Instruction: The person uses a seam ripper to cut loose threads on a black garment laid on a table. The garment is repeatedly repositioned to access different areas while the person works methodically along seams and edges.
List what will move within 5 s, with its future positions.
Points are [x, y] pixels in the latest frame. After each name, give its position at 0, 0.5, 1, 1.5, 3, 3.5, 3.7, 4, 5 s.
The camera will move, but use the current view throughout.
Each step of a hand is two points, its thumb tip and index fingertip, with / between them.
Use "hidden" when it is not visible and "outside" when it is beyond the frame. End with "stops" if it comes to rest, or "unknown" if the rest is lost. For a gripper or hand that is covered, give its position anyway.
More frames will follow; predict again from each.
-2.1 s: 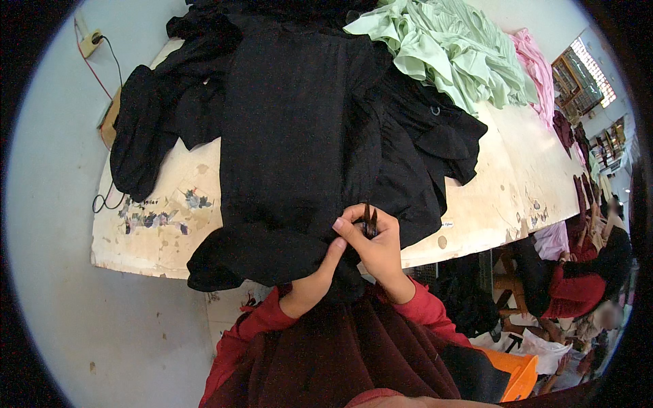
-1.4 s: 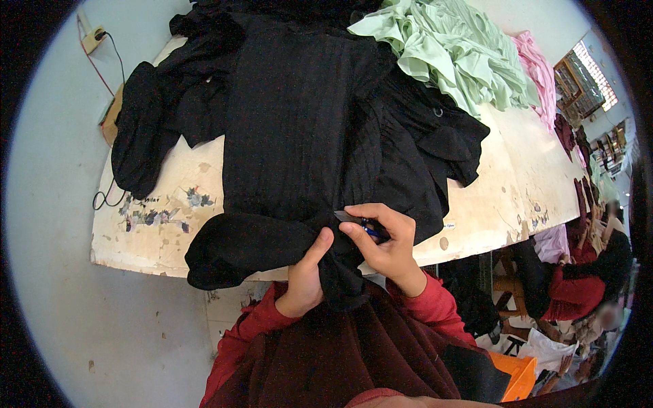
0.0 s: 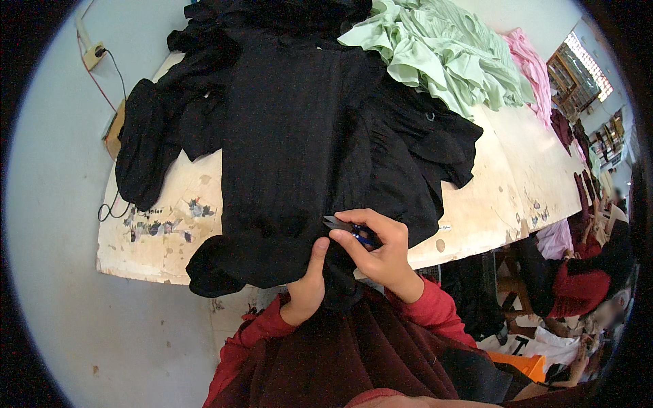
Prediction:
black pleated garment: [284, 171] [287, 172] [285, 170] [286, 171] [290, 177] stops
blue-handled thread snips: [350, 231] [353, 230] [372, 221] [330, 278] [359, 235] [362, 230] [363, 236] [370, 241] [362, 245]
left hand: [322, 241]/[320, 227] [325, 240]/[318, 226] [327, 242]/[321, 230] [341, 260]/[339, 248] [318, 242]/[320, 227] [325, 249]/[326, 237] [332, 254]/[333, 237] [329, 251]/[326, 233] [319, 250]/[329, 236]
right hand: [335, 232]/[340, 216] [342, 232]/[345, 217] [350, 218]/[356, 200] [321, 278]/[309, 248] [344, 236]/[347, 223] [331, 236]/[333, 232] [344, 244]/[336, 232] [350, 246]/[357, 218] [340, 250]/[348, 228]

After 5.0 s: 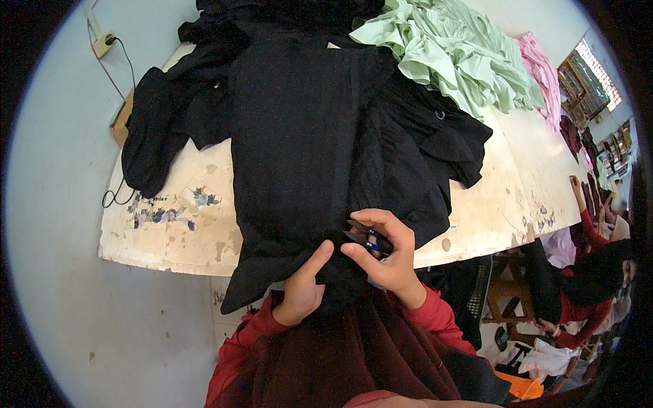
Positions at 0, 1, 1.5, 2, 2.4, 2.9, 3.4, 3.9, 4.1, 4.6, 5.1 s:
black pleated garment: [298, 171] [299, 174] [301, 175] [305, 175] [303, 175] [303, 178] [305, 177] [304, 178] [307, 175] [288, 129] [321, 173]
blue-handled thread snips: [367, 239] [359, 237] [359, 239] [375, 231] [380, 219] [371, 240] [364, 239] [378, 223] [388, 163] outside [389, 204]
left hand: [323, 243]/[334, 229] [318, 248]/[336, 232] [320, 248]/[339, 232] [335, 253]/[333, 234] [331, 247]/[340, 239] [327, 249]/[334, 234] [337, 252]/[340, 239] [334, 253]/[334, 237] [337, 248]/[332, 231] [213, 119]/[230, 99] [323, 207]/[345, 196]
right hand: [345, 243]/[354, 221] [343, 243]/[348, 221] [343, 239]/[347, 222] [339, 231]/[342, 233] [354, 225]/[352, 216] [354, 248]/[363, 221] [349, 243]/[356, 229] [364, 223]/[372, 205] [356, 166]/[372, 141] outside [358, 205]/[357, 176]

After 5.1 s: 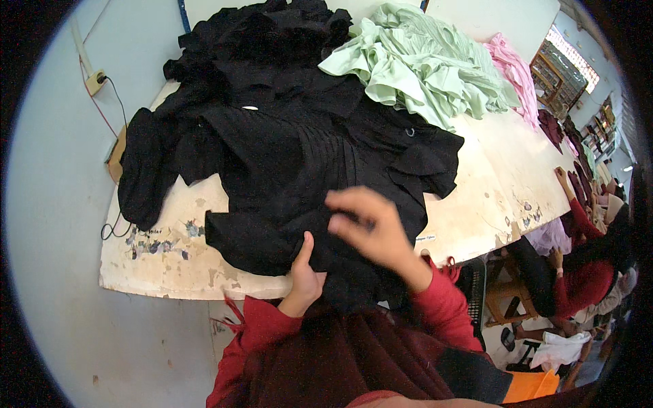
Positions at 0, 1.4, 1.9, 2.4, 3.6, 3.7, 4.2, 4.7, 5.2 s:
black pleated garment: [301, 199] [286, 207] [284, 206] [284, 204] [287, 190] [287, 191] [288, 194] stops
blue-handled thread snips: [363, 221] [366, 224] [339, 248] [304, 148] [340, 272] [355, 248] [352, 214] [353, 227] [396, 187]
left hand: [305, 230]/[325, 218] [300, 242]/[307, 229] [300, 241]/[313, 233] [272, 216]/[286, 210] [314, 234]/[308, 222] [313, 235]/[308, 221] [309, 247]/[313, 234] [307, 250]/[314, 236] [305, 258]/[313, 244]
right hand: [334, 225]/[331, 199] [345, 231]/[350, 203] [326, 254]/[328, 241] [279, 168]/[280, 156] [326, 280]/[312, 261] [332, 257]/[326, 235] [339, 224]/[338, 199] [340, 231]/[344, 216] [366, 184]/[369, 178]

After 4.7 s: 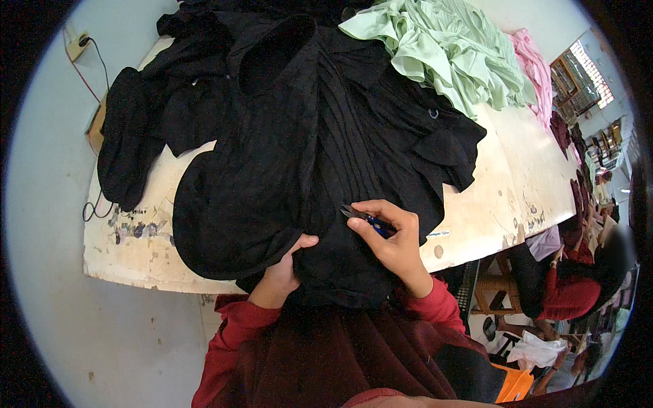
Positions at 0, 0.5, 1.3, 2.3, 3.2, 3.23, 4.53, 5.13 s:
blue-handled thread snips: [368, 219] [423, 180] [366, 226] [363, 220] [369, 222] [369, 221] [371, 225] [360, 226]
left hand: [313, 239]/[320, 222] [312, 251]/[319, 231] [318, 248]/[320, 225] [322, 236]/[316, 217] [328, 241]/[321, 218] stops
right hand: [354, 222]/[359, 205] [389, 173]/[392, 165] [350, 226]/[357, 213] [332, 214]/[334, 208] [337, 223]/[345, 210] [335, 220]/[343, 210] [353, 227]/[359, 214] [344, 230]/[353, 215]

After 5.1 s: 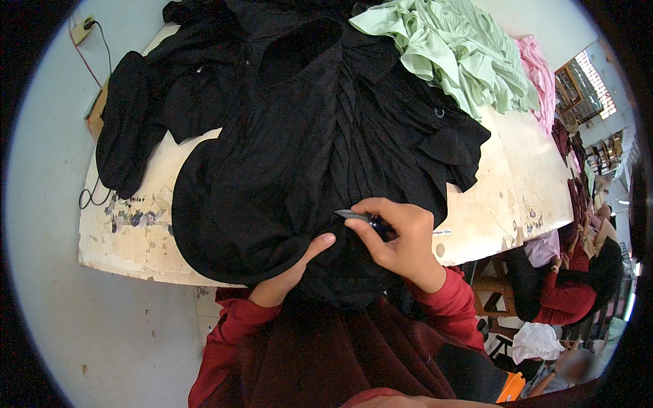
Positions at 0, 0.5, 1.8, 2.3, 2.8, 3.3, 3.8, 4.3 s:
blue-handled thread snips: [366, 220] [356, 210] [353, 218] [347, 218] [355, 211] [363, 220] [373, 213] [356, 225]
left hand: [330, 236]/[322, 216] [328, 233]/[315, 206] [316, 220]/[328, 208] [317, 221]/[327, 203] [285, 205]/[319, 197] [291, 221]/[312, 209] [306, 226]/[314, 209] [310, 234]/[308, 216]
right hand: [350, 224]/[360, 209] [329, 216]/[329, 215] [338, 222]/[343, 208] [334, 222]/[340, 209] [326, 214]/[338, 182] [328, 220]/[333, 217] [352, 221]/[358, 187] [343, 228]/[349, 214]

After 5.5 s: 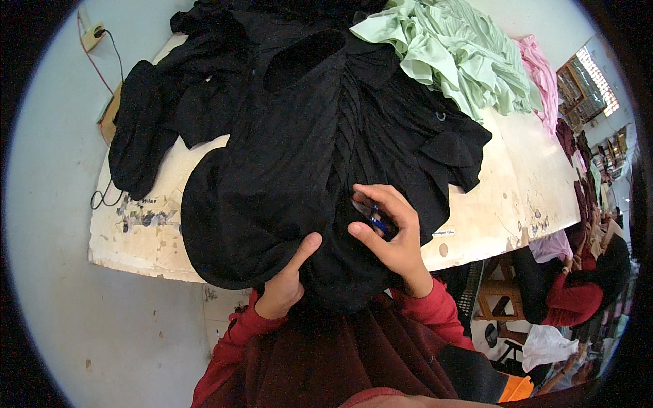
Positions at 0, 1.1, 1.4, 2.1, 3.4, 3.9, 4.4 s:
blue-handled thread snips: [374, 217] [358, 224] [354, 222] [357, 225] [373, 243] [365, 222] [375, 221]
left hand: [316, 236]/[316, 216] [318, 239]/[315, 216] [313, 232]/[316, 216] [320, 239]/[316, 220] [315, 233]/[319, 224] [312, 234]/[327, 228] [314, 237]/[326, 227]
right hand: [349, 221]/[354, 195] [341, 229]/[346, 208] [339, 224]/[342, 206] [342, 226]/[346, 210] [342, 255]/[350, 217] [348, 226]/[355, 210] [355, 222]/[360, 209]

